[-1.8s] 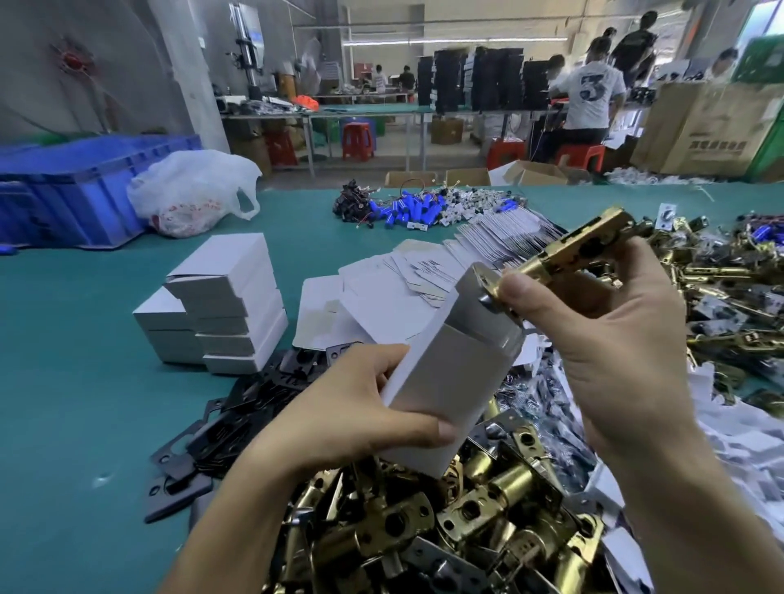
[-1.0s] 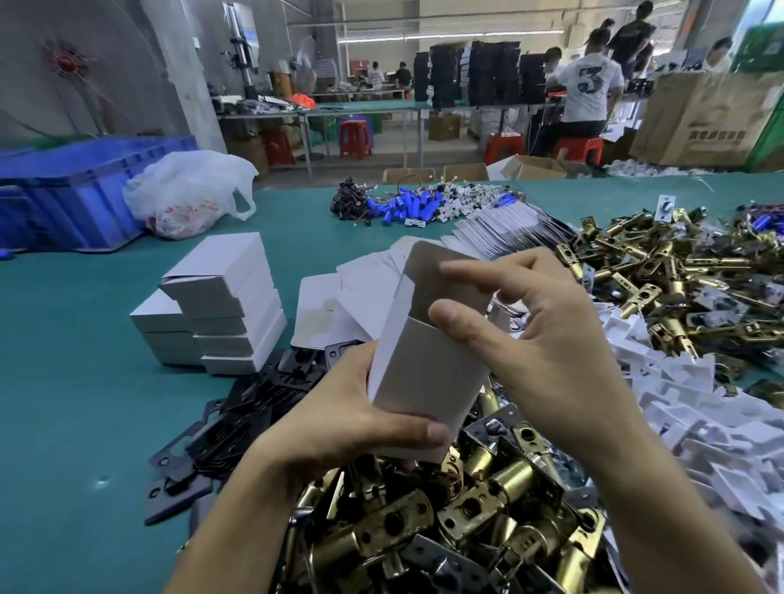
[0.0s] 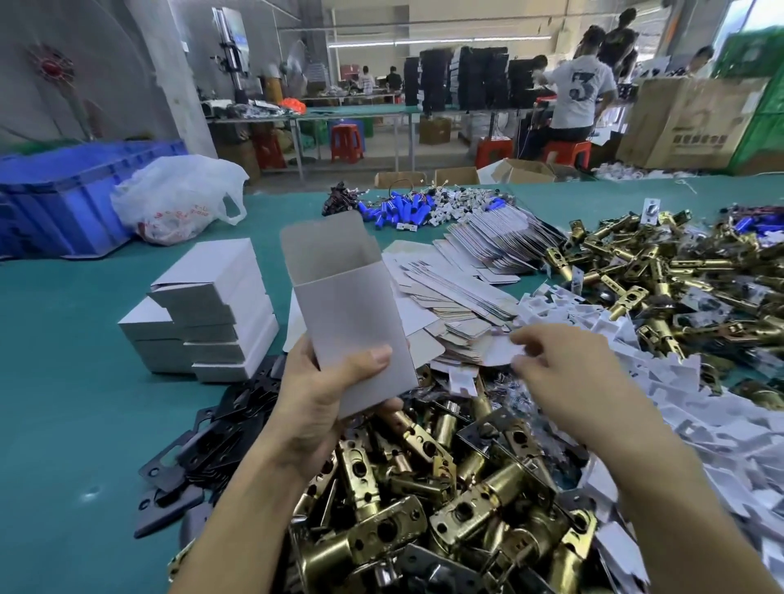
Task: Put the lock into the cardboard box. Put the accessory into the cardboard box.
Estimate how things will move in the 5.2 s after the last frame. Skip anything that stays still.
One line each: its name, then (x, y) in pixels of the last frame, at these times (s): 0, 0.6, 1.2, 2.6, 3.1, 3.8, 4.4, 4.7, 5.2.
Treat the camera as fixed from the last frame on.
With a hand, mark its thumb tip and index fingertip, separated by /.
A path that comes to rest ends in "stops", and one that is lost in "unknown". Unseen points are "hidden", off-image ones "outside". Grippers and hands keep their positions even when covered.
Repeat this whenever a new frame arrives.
white cardboard box: (352, 325) (379, 337) (418, 372) (417, 371) (375, 358) (411, 359) (407, 321) (403, 319) (431, 309)
white plastic insert: hidden hidden (467, 274) (458, 305) (398, 286) hidden hidden hidden hidden
left hand: (391, 363)/(374, 320) (415, 393)/(412, 338) (427, 435)/(433, 378) (425, 441)/(434, 368) (408, 429)/(428, 363) (428, 431)/(431, 358) (425, 392)/(399, 320) (429, 379)/(414, 329) (272, 359)/(270, 349)
right hand: (516, 355)/(505, 333) (553, 380)/(551, 364) (463, 284)/(480, 222) (456, 327)/(464, 320) (397, 294)/(415, 289) (459, 306)/(445, 303) (400, 392)/(395, 319) (415, 412)/(405, 344) (434, 399)/(438, 337)

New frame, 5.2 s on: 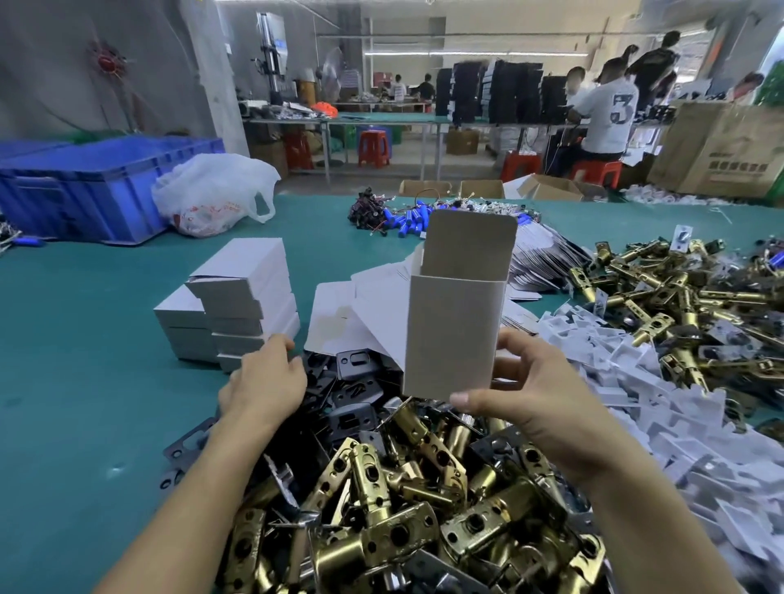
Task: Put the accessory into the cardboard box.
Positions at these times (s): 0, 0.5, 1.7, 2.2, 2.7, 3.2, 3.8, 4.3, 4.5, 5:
white cardboard box: (454, 321) (446, 327) (442, 325) (413, 309) (406, 317) (434, 332) (428, 350) (450, 363) (435, 358) (452, 362)
black strike plate: hidden hidden (411, 365) (432, 364) (419, 362) (486, 300) (473, 308) (462, 317) (433, 324) (457, 315)
left hand: (293, 356)/(291, 346) (289, 359)/(287, 341) (413, 332)/(426, 350) (416, 328)/(435, 336) (402, 327)/(423, 340) (445, 360)/(393, 274) (472, 424)/(461, 357) (480, 427)/(475, 364) (473, 426)/(463, 367) (482, 428)/(473, 365)
right hand: (452, 410)/(459, 349) (445, 411)/(450, 355) (444, 412)/(444, 358) (419, 413)/(469, 282) (433, 391)/(418, 358) (519, 310)/(518, 292) (510, 305)/(501, 297) (480, 301)/(479, 288) (457, 314)/(450, 307) (474, 298)/(471, 306)

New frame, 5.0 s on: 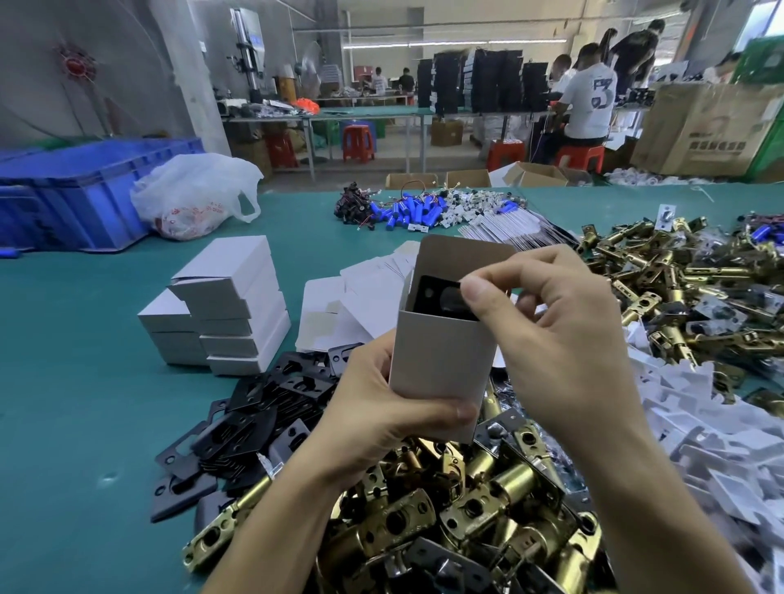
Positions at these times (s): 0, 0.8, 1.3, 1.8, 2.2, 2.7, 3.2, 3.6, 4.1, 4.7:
white cardboard box: (443, 349) (401, 327) (390, 320) (401, 326) (406, 331) (446, 350) (460, 367) (451, 361) (458, 377) (454, 362)
small bag of screws: hidden hidden hidden hidden hidden (536, 270) (484, 312) (459, 311) hidden hidden
left hand: (476, 414)/(464, 351) (449, 378)/(438, 323) (439, 365)/(418, 321) (446, 377)/(426, 325) (454, 383)/(432, 328) (479, 407)/(465, 351) (482, 426)/(483, 363) (480, 415)/(474, 359) (485, 436)/(479, 384) (473, 417)/(476, 366)
right hand: (462, 283)/(459, 291) (456, 320)/(444, 297) (539, 397)/(521, 381) (534, 420)/(516, 390) (568, 439)/(534, 398) (562, 258)/(544, 222) (500, 287)/(475, 279) (453, 322)/(432, 305) (448, 323)/(431, 338) (434, 360)/(423, 338)

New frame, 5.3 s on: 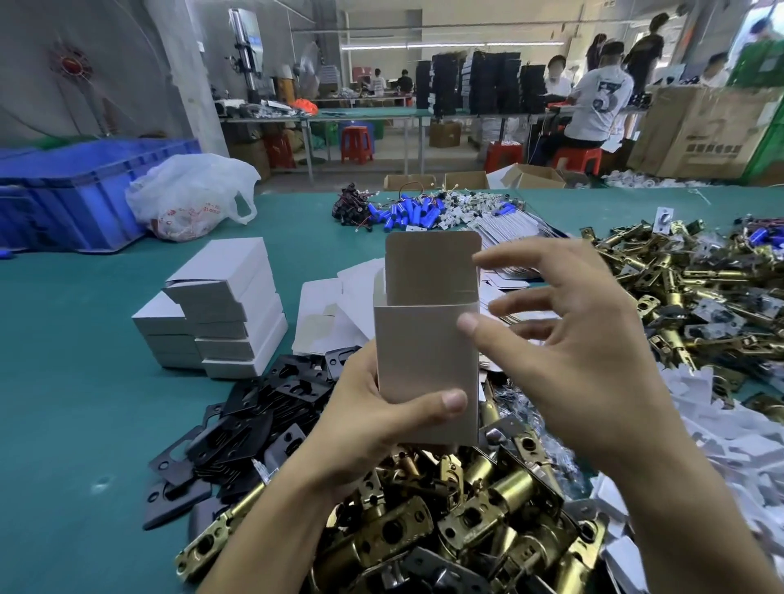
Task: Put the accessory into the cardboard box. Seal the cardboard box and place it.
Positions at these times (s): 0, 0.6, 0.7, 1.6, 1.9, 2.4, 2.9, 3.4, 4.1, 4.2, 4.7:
white cardboard box: (428, 355) (438, 389) (432, 394) (434, 405) (434, 409) (425, 408) (425, 414) (420, 416) (313, 295) (259, 307) (154, 394)
left hand: (462, 401)/(450, 339) (449, 390)/(446, 332) (434, 371)/(401, 300) (441, 371)/(407, 336) (440, 373)/(389, 326) (412, 318)/(424, 325) (429, 354)/(415, 348) (444, 366)/(434, 341) (334, 311)/(312, 301) (278, 318)/(256, 313) (147, 392)/(109, 416)
right hand: (462, 319)/(466, 266) (472, 358)/(445, 333) (466, 361)/(438, 332) (470, 324)/(453, 306) (450, 337)/(452, 338) (439, 336)/(444, 325) (458, 381)/(445, 350) (450, 373)/(436, 340) (472, 317)/(480, 277) (471, 319)/(472, 287) (458, 365)/(454, 354)

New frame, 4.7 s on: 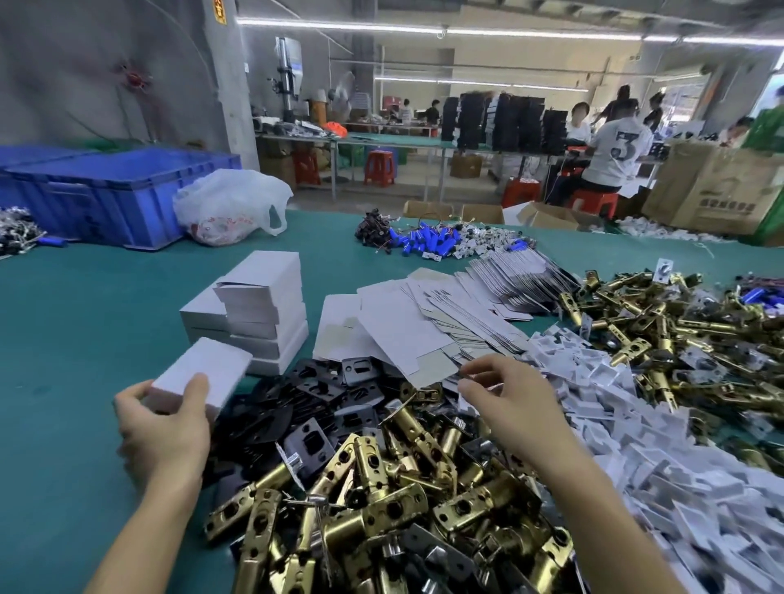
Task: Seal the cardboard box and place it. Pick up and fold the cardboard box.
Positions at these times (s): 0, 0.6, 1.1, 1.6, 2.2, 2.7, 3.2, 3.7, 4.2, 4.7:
white cardboard box: (202, 377) (227, 378) (233, 383) (223, 394) stops
white cardboard box: (403, 326) (397, 324) (380, 339) (364, 327) (380, 350) (403, 351) (412, 344) (405, 329) (427, 319) (444, 347)
left hand: (193, 376)/(157, 393) (239, 374)/(195, 372) (261, 392)/(211, 369) (411, 329)/(332, 277) (380, 281)/(427, 315) (426, 299)/(447, 341) (435, 308)/(412, 307) (434, 315)/(408, 305) (487, 357)/(413, 272) (490, 380)/(453, 303)
right hand: (461, 380)/(458, 371) (403, 378)/(410, 359) (428, 335)/(416, 333) (416, 378)/(405, 347) (382, 425)/(391, 347) (419, 378)/(410, 324) (444, 378)/(424, 326) (424, 382)/(425, 311) (468, 364)/(464, 288) (470, 351)/(461, 316)

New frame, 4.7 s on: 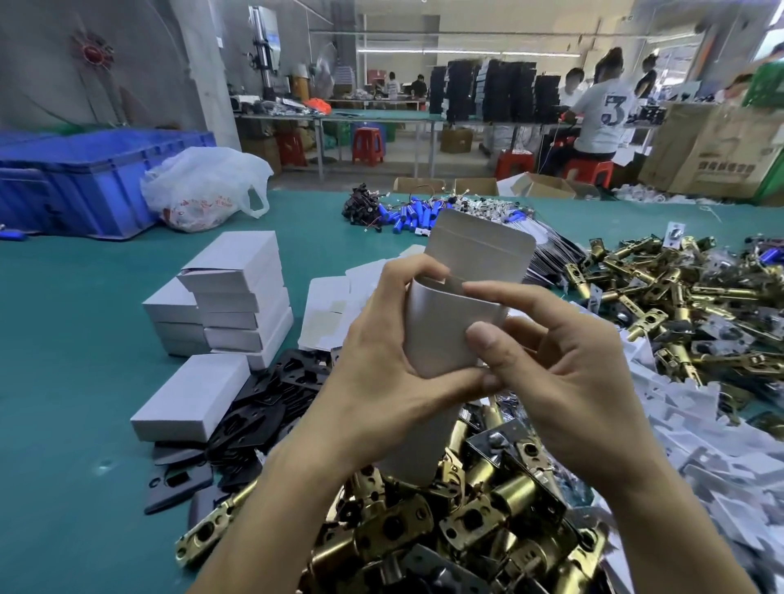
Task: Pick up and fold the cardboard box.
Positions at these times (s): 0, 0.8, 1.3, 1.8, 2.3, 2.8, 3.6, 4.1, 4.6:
white cardboard box: (447, 337) (441, 377) (452, 382) (460, 390) (456, 389) (451, 386) (431, 372) (415, 348) (431, 352)
left hand: (503, 370)/(453, 277) (472, 327)/(448, 272) (484, 336)/(439, 265) (497, 344)/(465, 265) (495, 341)/(463, 266) (474, 324)/(462, 247) (439, 272)/(425, 258) (447, 285)/(393, 246) (423, 271)/(406, 242)
right hand: (477, 336)/(464, 293) (495, 322)/(506, 280) (498, 330)/(498, 300) (522, 316)/(508, 296) (515, 316)/(508, 293) (494, 335)/(494, 288) (460, 338)/(470, 261) (424, 375)/(429, 323) (449, 368)/(439, 329)

